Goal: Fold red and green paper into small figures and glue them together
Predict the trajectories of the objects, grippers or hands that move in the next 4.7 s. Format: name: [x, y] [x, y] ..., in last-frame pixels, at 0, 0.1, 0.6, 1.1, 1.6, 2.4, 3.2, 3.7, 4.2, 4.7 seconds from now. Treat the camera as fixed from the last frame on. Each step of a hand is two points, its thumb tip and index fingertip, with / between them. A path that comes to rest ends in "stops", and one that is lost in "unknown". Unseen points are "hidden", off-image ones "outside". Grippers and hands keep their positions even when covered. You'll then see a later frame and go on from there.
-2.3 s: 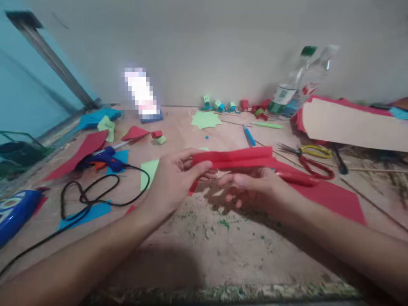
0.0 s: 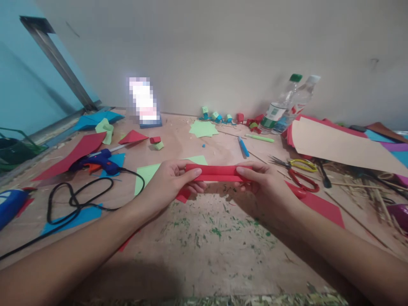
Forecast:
long folded red paper strip: [219, 173] [218, 173] [216, 175] [214, 177] [216, 179] [217, 189] [220, 194] [215, 191] [215, 189] [216, 187]
left hand: [206, 169]/[206, 175] [205, 169]/[206, 176] [203, 171]/[204, 171] [202, 166]/[200, 175] [205, 171]/[205, 172] [213, 183]/[197, 205] [213, 187]/[194, 206] [213, 180]/[191, 203] [210, 181]/[196, 202] [207, 181]/[199, 198]
right hand: [233, 169]/[233, 170] [231, 173]/[230, 174] [231, 176]/[226, 172] [233, 179]/[227, 173] [229, 173]/[227, 183] [225, 181]/[225, 188] [220, 189]/[230, 206] [221, 185]/[232, 205] [222, 184]/[233, 204] [225, 178]/[237, 201]

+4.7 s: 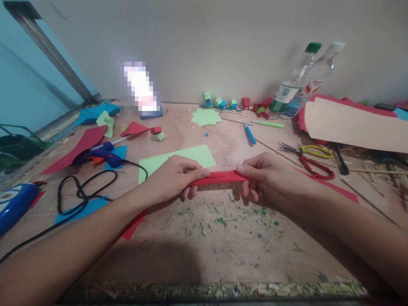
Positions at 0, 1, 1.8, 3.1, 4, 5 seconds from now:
long folded red paper strip: [221, 177] [219, 177] [217, 185] [223, 171] [216, 165] [215, 206]
left hand: [211, 171]/[203, 188] [212, 172]/[207, 190] [212, 183]/[211, 193] [204, 161]/[195, 176] [204, 143]/[204, 169] [197, 221]/[205, 216]
right hand: [230, 167]/[244, 191] [230, 169]/[237, 185] [223, 180]/[230, 189] [241, 166]/[244, 176] [234, 161]/[236, 168] [219, 201]/[222, 206]

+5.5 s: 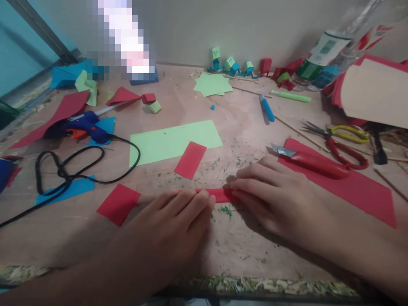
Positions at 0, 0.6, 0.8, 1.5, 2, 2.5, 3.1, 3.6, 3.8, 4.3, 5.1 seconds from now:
long folded red paper strip: [220, 196] [215, 196] [213, 193] [216, 189] [213, 188] [212, 187] [217, 189] [225, 188] [232, 182] [226, 182] [228, 184]
left hand: [204, 222]/[213, 208] [196, 208]/[203, 208] [195, 203]/[204, 197] [202, 223]/[204, 196] [206, 227]/[205, 197] [195, 235]/[198, 201] [192, 235]/[199, 200] [214, 225]/[214, 190] [241, 233]/[249, 191] [234, 233]/[240, 191] [204, 230]/[216, 191]
right hand: [236, 195]/[228, 194] [232, 212]/[226, 205] [229, 208]/[224, 201] [239, 215]/[224, 199] [228, 242]/[216, 199] [231, 240]/[221, 195] [234, 263]/[219, 205] [254, 244]/[236, 208] [253, 241]/[238, 202] [257, 237]/[247, 203] [257, 227]/[246, 198]

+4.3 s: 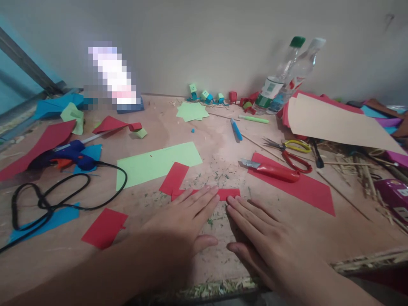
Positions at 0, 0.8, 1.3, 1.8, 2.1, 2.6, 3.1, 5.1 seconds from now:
long folded red paper strip: [207, 194] [207, 195] [207, 197] [205, 194] [204, 192] [200, 192] stops
left hand: [216, 239]/[219, 201] [189, 241]/[198, 203] [193, 202]/[189, 206] [183, 199]/[186, 211] [187, 191]/[189, 204] [191, 187]/[193, 198] [185, 211]/[196, 215] [189, 222]/[196, 207]
right hand: [232, 238]/[224, 210] [232, 229]/[222, 206] [221, 203]/[223, 208] [221, 201]/[222, 208] [219, 191]/[220, 203] [215, 205]/[201, 198] [215, 202]/[202, 197] [219, 201]/[203, 195]

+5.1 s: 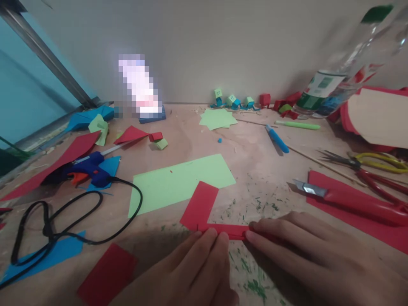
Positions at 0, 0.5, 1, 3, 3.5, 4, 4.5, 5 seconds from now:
long folded red paper strip: [236, 231] [238, 230] [238, 232] [246, 233] [247, 232] [245, 232] stops
left hand: [225, 289]/[233, 259] [215, 287]/[228, 259] [213, 296]/[228, 258] [225, 294]/[237, 256] [235, 285]/[245, 247] [229, 292]/[236, 271] [241, 302]/[237, 274] [249, 300]/[239, 274]
right hand: [272, 254]/[242, 238] [271, 262]/[245, 240] [273, 264]/[245, 243] [305, 272]/[284, 264] [294, 242]/[299, 262] outside/[273, 269] outside/[255, 261] outside/[276, 257]

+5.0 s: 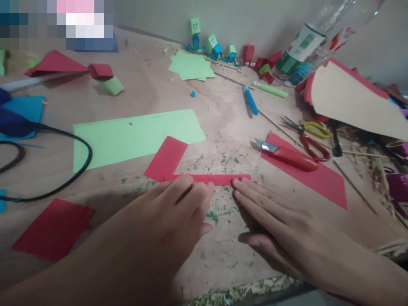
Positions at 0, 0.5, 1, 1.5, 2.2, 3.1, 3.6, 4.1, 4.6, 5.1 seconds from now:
long folded red paper strip: [208, 179] [213, 183] [224, 204] [218, 201] [210, 201] [210, 199] [214, 199] [214, 198] [213, 197] [210, 198]
left hand: [207, 223]/[202, 209] [191, 218]/[192, 189] [223, 219]/[212, 184] [191, 209]/[199, 204] [195, 204]/[200, 214] [194, 194]/[193, 209] [200, 200]/[193, 212] [207, 194]/[203, 203] [206, 194]/[204, 202] [199, 190]/[195, 200]
right hand: [247, 232]/[232, 195] [255, 209]/[241, 206] [252, 225]/[222, 222] [239, 209]/[229, 213] [229, 211]/[215, 201] [231, 215]/[227, 211] [224, 208]/[225, 209] [225, 199]/[225, 209] [229, 214]/[214, 205] [231, 214]/[213, 203]

